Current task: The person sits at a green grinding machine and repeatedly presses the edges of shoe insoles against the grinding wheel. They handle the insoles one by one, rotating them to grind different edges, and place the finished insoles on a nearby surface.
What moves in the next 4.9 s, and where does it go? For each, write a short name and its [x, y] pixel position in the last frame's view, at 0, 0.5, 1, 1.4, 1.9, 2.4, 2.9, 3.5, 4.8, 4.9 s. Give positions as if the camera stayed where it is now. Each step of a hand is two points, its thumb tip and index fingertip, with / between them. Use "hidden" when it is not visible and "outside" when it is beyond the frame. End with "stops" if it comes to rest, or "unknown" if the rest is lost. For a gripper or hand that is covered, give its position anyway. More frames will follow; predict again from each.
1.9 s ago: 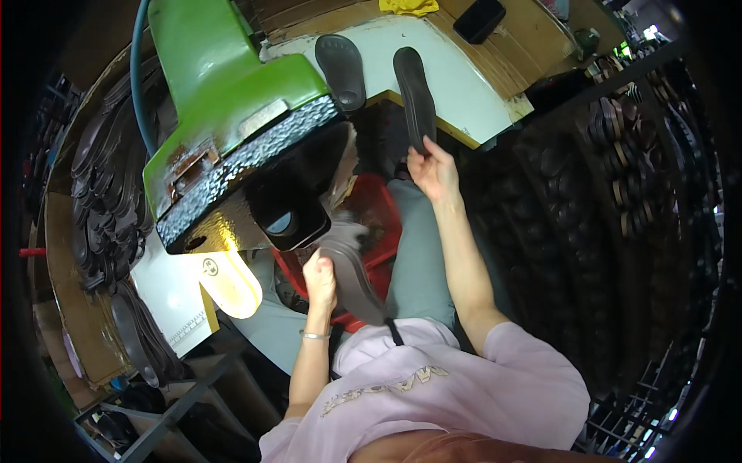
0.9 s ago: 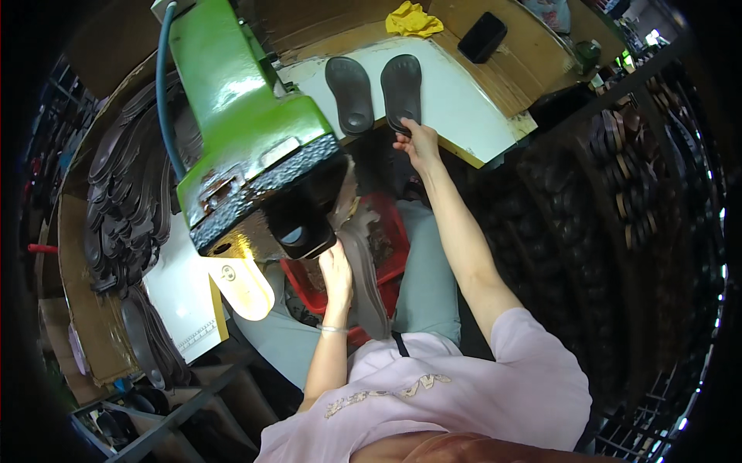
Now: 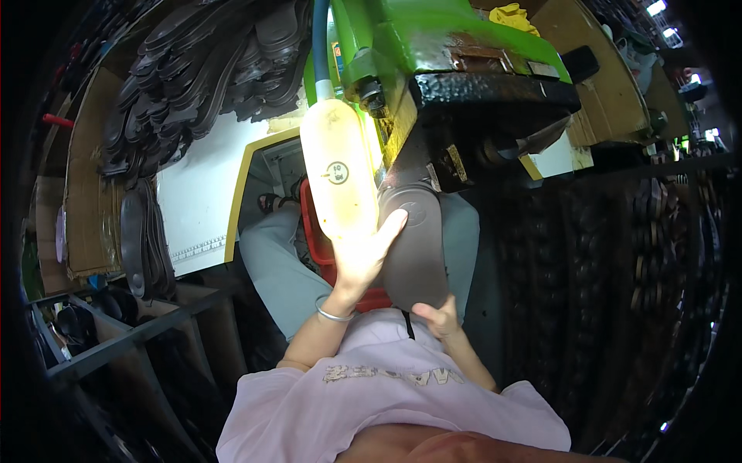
dark brown insole: [414, 247] [454, 209] [363, 243] [395, 254] [440, 233] [357, 236] [412, 250] [435, 235] [439, 40] hidden
left hand: [396, 216]/[389, 222] [392, 216]/[388, 202] [296, 260]/[291, 240] [401, 227]/[394, 209] [386, 228]/[374, 205] [301, 256]/[292, 244] [412, 296]/[411, 270] [393, 224]/[389, 208] [160, 269]/[134, 267] [161, 264]/[135, 258]
right hand: [417, 305]/[418, 284] [516, 178]/[519, 159] [421, 204]/[427, 178] [411, 214]/[423, 188] [499, 246]/[497, 236] [408, 206]/[426, 158] [402, 223]/[420, 189] [485, 247]/[489, 239] [432, 71]/[454, 65] [442, 80]/[462, 72]

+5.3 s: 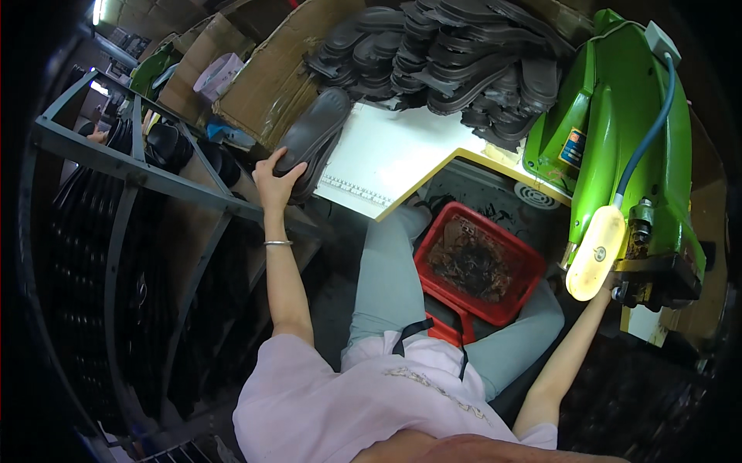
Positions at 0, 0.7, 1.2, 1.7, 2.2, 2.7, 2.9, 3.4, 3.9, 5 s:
dark brown insole: [311, 131] [535, 323] [543, 320] [546, 289] [526, 303] [536, 327] [550, 321] [552, 317] [558, 312] [541, 295]
left hand: [300, 167]/[282, 153] [544, 324]/[545, 308] [542, 306]/[547, 292] [509, 258]/[514, 241] [482, 315]/[497, 295] [531, 289]/[532, 284] [518, 284]/[522, 271] [554, 286]/[555, 278] [512, 278]/[515, 258] [481, 261]/[481, 249]
right hand: [613, 248]/[626, 246] [501, 358]/[517, 341] [532, 363]/[552, 347] [598, 292]/[606, 286] [542, 279]/[562, 263] [499, 371]/[508, 360] [555, 370]/[563, 358] [520, 348]/[527, 336] [598, 339]/[602, 327] [591, 299]/[593, 287]

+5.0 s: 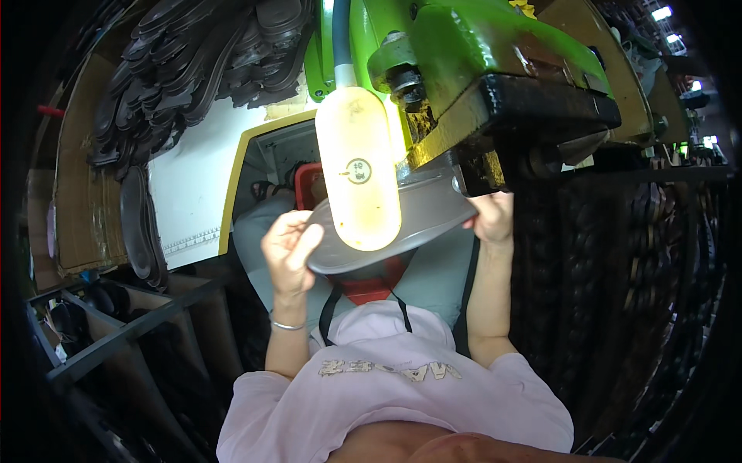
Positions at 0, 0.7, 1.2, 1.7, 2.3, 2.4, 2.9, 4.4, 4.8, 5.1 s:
dark brown insole: [397, 222] [426, 247] [456, 53] hidden hidden hidden hidden hidden hidden hidden
dark brown insole: [139, 225] [139, 225] [134, 218] [398, 262] [434, 233] [448, 225] [365, 234] [348, 236] [408, 246] [479, 198]
left hand: [318, 229]/[311, 217] [386, 281]/[376, 251] [142, 247]/[119, 253] [381, 271]/[359, 214] [383, 220]/[378, 209] [383, 215]/[378, 202] [306, 255]/[303, 237] [279, 235]/[272, 227] [402, 284]/[398, 271] [237, 247]/[219, 229]
right hand: [466, 181]/[462, 167] [449, 197]/[458, 175] [462, 77]/[484, 79] [431, 272]/[428, 240] [462, 262]/[471, 244] [493, 233]/[502, 216] [425, 200]/[434, 163] [409, 196]/[419, 162] [387, 197]/[406, 171] [543, 172]/[540, 165]

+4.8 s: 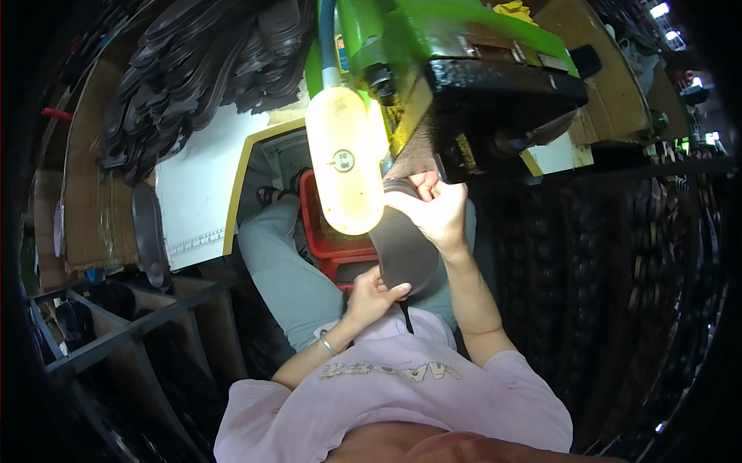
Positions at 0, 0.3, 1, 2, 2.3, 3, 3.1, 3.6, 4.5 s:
dark brown insole: [403, 241] [465, 200] hidden hidden hidden hidden hidden hidden hidden
dark brown insole: [148, 234] [148, 234] [276, 252] [449, 226] [434, 205] [387, 242] [390, 249] [435, 225] [388, 238]
left hand: [405, 285]/[401, 272] [242, 247]/[224, 230] [270, 304]/[238, 261] [408, 224]/[407, 208] [389, 209]/[384, 189] [375, 260]/[375, 240] [398, 217]/[397, 203] [377, 214]/[370, 196] [392, 283]/[387, 269]
right hand: [386, 196]/[404, 171] [541, 169]/[538, 163] [429, 207]/[428, 182] [493, 243]/[503, 235] [509, 156]/[516, 142] [387, 198]/[398, 170] [401, 193]/[421, 164] [492, 253]/[490, 242] [391, 197]/[403, 167]

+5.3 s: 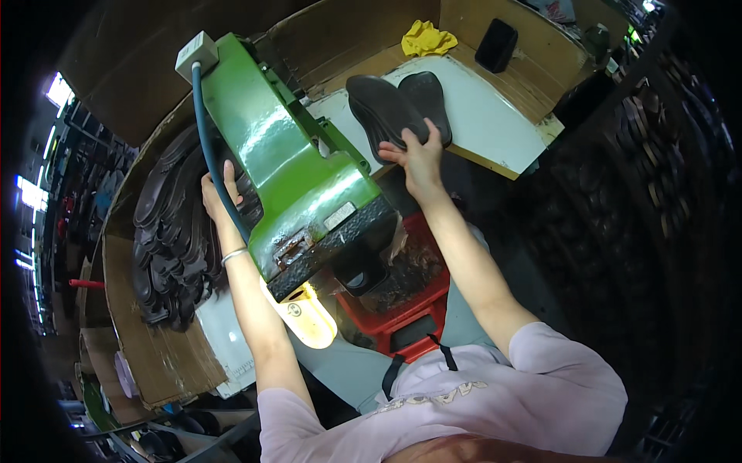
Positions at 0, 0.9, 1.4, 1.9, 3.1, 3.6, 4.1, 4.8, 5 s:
dark brown insole: [387, 111] hidden hidden hidden hidden hidden hidden [369, 113] [369, 113]
dark brown insole: hidden [345, 357] [401, 311] [389, 290] [423, 293] [343, 315] [387, 323] [404, 106] [419, 102]
left hand: [224, 169]/[211, 176] [340, 332]/[301, 321] [388, 285]/[382, 274] [356, 301]/[345, 285] [388, 295]/[375, 281] [314, 319]/[306, 306] [412, 350]/[405, 345] [173, 152]/[153, 140] [188, 148]/[174, 142]
right hand: [405, 130]/[423, 122] [428, 342]/[407, 303] [435, 339]/[427, 322] [460, 231]/[456, 210] [499, 271]/[499, 257] [410, 245]/[404, 228] [367, 282]/[380, 266] [434, 127]/[449, 108] [427, 127]/[445, 115]

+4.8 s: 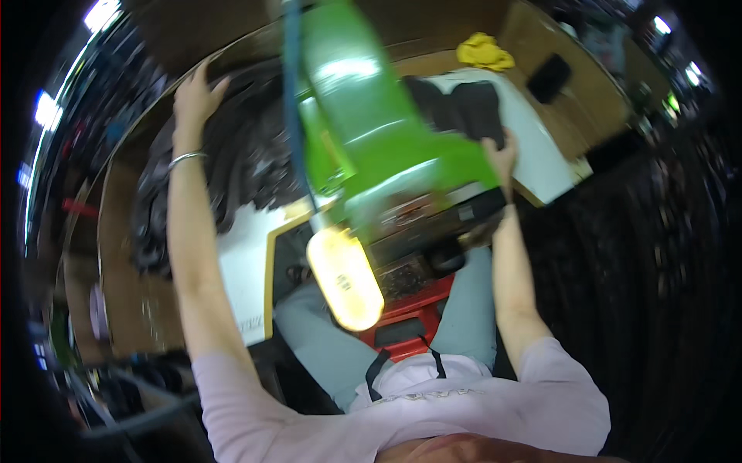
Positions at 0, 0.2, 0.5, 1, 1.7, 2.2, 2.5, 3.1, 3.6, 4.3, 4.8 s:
dark brown insole: hidden [231, 98] [219, 183] [452, 297] [464, 268] [397, 301] [416, 307] [471, 273] [372, 291] [455, 294] [492, 113]
left hand: [231, 80]/[214, 62] [247, 82]/[232, 72] [204, 226]/[179, 208] [449, 288]/[439, 271] [409, 282]/[398, 266] [353, 332]/[350, 320] [411, 285]/[408, 266] [414, 280]/[405, 262] [314, 293]/[311, 283] [415, 305]/[413, 290] [301, 125]/[297, 104]
right hand: [494, 140]/[512, 127] [488, 138]/[505, 133] [460, 212]/[478, 186] [437, 329]/[438, 309] [517, 257]/[522, 237] [431, 267]/[436, 235] [414, 269]/[432, 234] [524, 250]/[524, 236] [433, 261]/[431, 244] [484, 247]/[491, 222] [493, 135]/[514, 127]

